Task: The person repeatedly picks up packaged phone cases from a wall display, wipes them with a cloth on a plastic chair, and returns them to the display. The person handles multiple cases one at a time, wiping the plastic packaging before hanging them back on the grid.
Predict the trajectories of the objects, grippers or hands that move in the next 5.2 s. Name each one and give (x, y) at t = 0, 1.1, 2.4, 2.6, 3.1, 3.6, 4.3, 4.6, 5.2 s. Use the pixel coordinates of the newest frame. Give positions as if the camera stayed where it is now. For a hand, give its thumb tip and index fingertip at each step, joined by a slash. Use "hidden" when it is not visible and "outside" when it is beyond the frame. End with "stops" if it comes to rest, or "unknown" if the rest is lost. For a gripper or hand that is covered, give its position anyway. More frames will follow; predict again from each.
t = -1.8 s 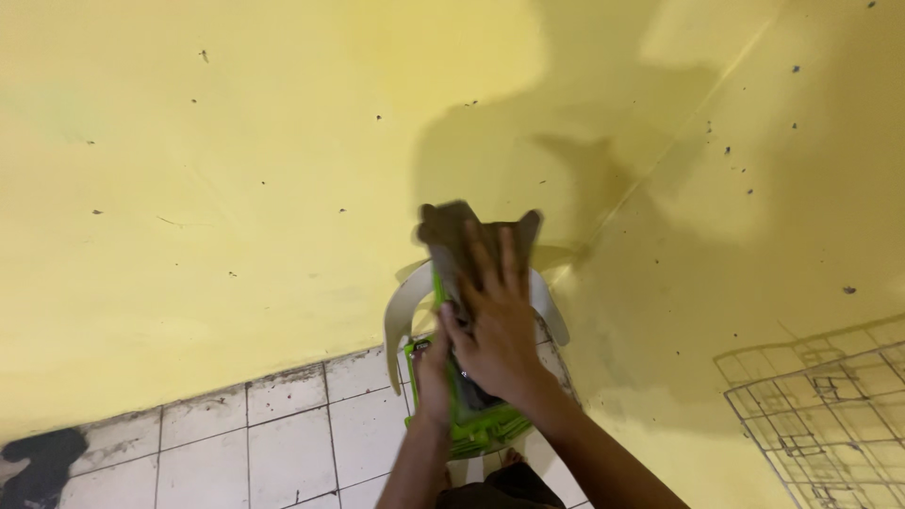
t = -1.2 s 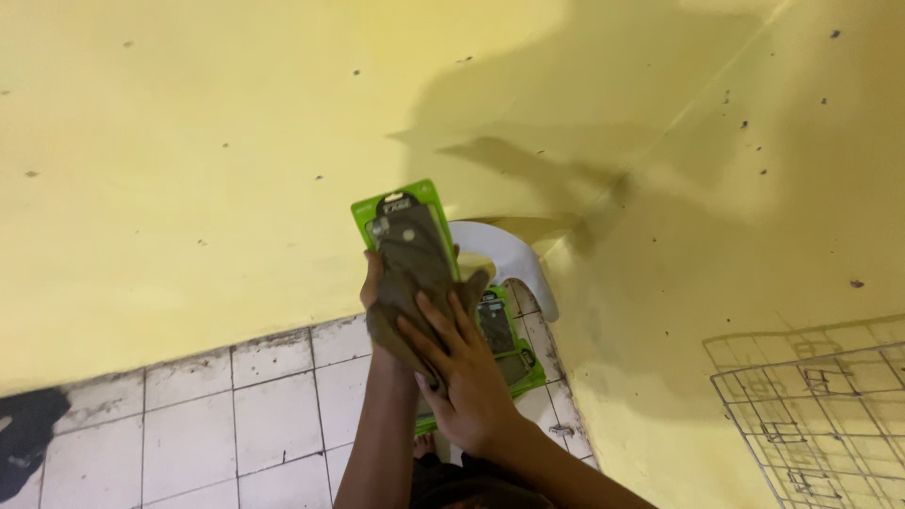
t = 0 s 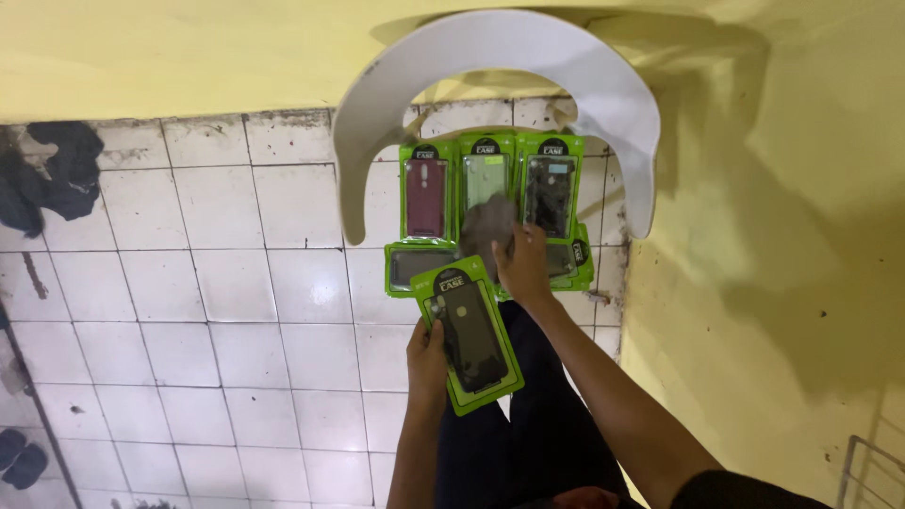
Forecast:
gray-brown wiping cloth: (489, 226) (468, 226) stops
black phone case in green package: (470, 336) outside hidden hidden hidden hidden hidden hidden hidden
left hand: (437, 323)/(443, 310) outside unknown
right hand: (494, 246)/(513, 224) outside unknown

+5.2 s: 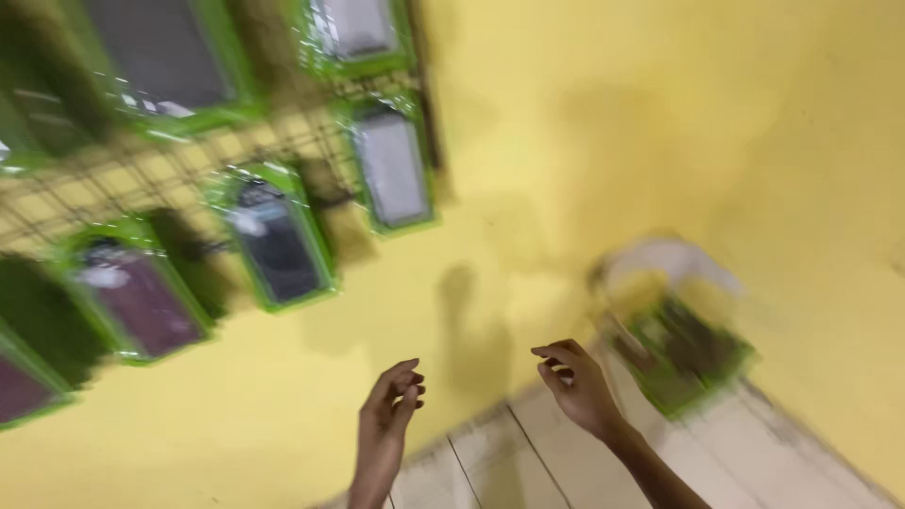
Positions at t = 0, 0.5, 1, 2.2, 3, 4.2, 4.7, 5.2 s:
gray-brown wiping cloth: (689, 344) (689, 344) (689, 344) hidden (708, 273) (722, 198) (753, 227) (726, 204)
camouflage phone case in green package: hidden (666, 290) (666, 290) (685, 274) (718, 309) (745, 239) (725, 223) (759, 245)
left hand: (416, 380)/(418, 358) (622, 370)/(626, 358) (675, 315)/(672, 313) (708, 312)/(686, 313) (736, 328)/(707, 324) (740, 237)/(713, 229) (742, 221)/(712, 215) (729, 250)/(722, 230)
right hand: (540, 355)/(537, 346) (738, 389)/(732, 380) (774, 328)/(771, 323) (709, 290)/(705, 286) (730, 273)/(728, 268) (753, 204)/(733, 196) (789, 251)/(761, 231) (742, 215)/(713, 204)

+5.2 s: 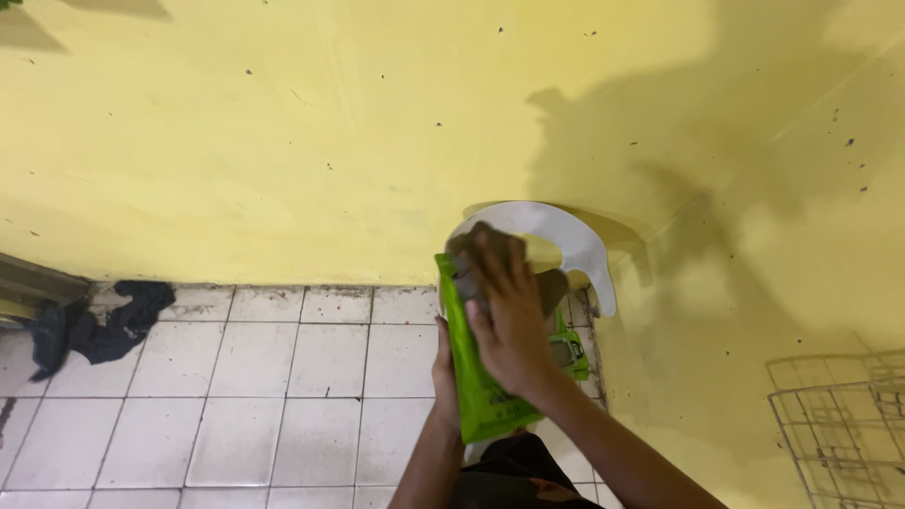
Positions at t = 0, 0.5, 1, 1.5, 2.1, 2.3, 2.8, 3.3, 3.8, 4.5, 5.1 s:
gray-brown wiping cloth: (492, 266) (465, 330) (515, 328) (505, 344) (505, 332) stops
camouflage phone case in green package: (481, 351) (474, 306) (512, 391) (466, 411) (456, 395) (438, 383) (151, 405) outside outside outside hidden
left hand: (436, 325)/(484, 295) (418, 306)/(474, 281) (503, 390)/(485, 356) (462, 406)/(435, 394) (449, 398)/(433, 387) (426, 388)/(417, 374) (104, 425)/(106, 444) outside outside outside unknown
right hand: (469, 297)/(465, 251) (447, 380)/(440, 325) (526, 323)/(528, 331) (500, 346)/(502, 341) (494, 363)/(494, 368) (465, 352)/(467, 369) (183, 377)/(180, 379) outside outside outside outside

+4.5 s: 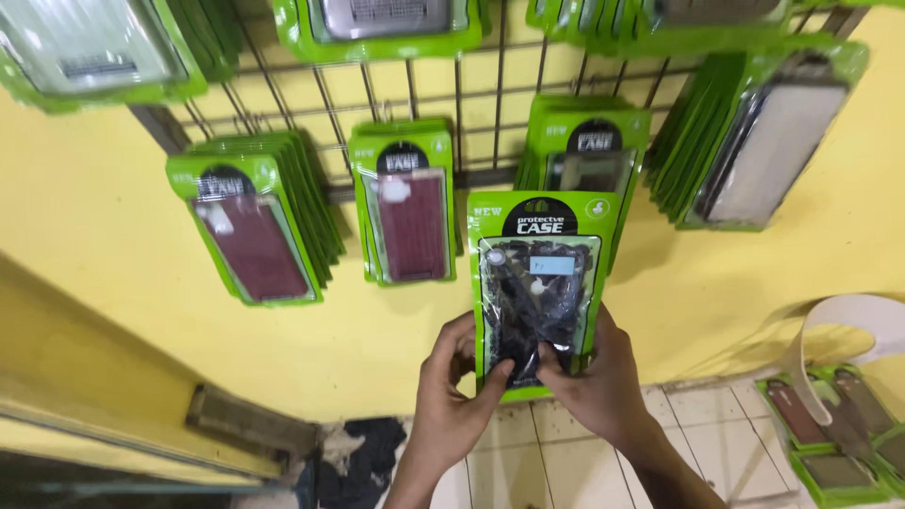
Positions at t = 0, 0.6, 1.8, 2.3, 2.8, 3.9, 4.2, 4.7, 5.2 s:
camouflage phone case in green package: (537, 297) (619, 72) hidden hidden hidden hidden hidden hidden hidden
left hand: (511, 368)/(491, 314) (539, 228)/(503, 126) unknown
right hand: (543, 352)/(553, 314) (591, 208)/(637, 128) unknown

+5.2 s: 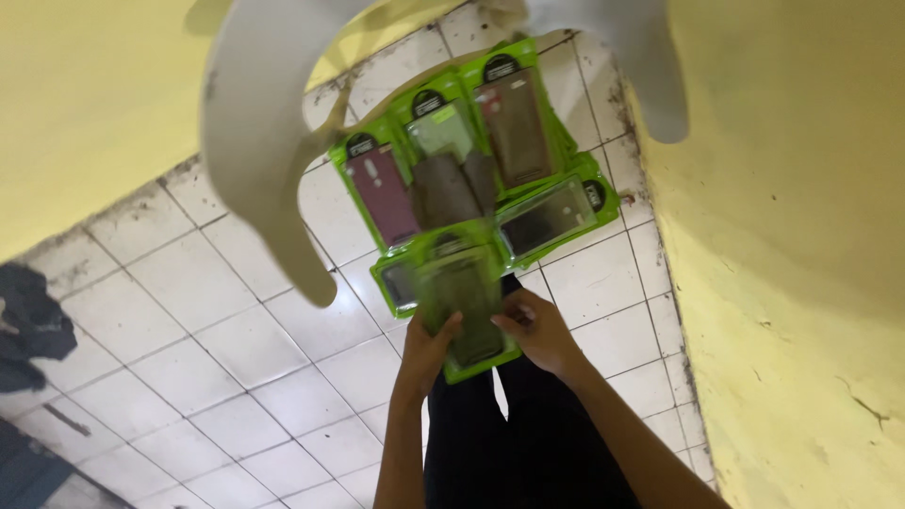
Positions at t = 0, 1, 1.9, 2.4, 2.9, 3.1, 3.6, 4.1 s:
gray-brown wiping cloth: (452, 191) (339, 489) hidden outside hidden hidden hidden (460, 421)
translucent olive phone case in green package: (461, 301) outside outside outside hidden hidden hidden outside
left hand: (459, 316)/(451, 302) (339, 485)/(383, 429) outside outside unknown
right hand: (495, 320)/(503, 312) outside unknown

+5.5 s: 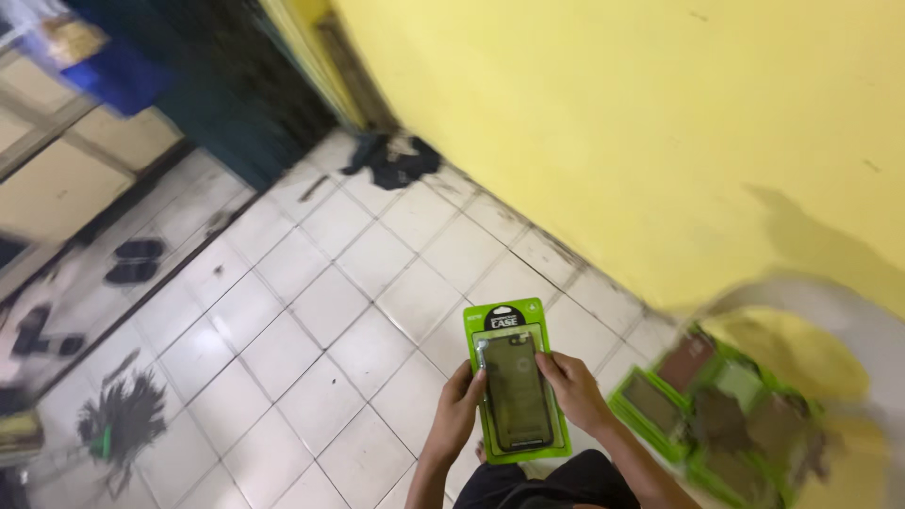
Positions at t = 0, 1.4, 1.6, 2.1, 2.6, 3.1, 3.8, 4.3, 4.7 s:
translucent olive phone case in green package: (515, 383) outside hidden hidden hidden hidden hidden hidden hidden
left hand: (483, 371)/(490, 360) outside unknown
right hand: (541, 358)/(532, 371) outside unknown

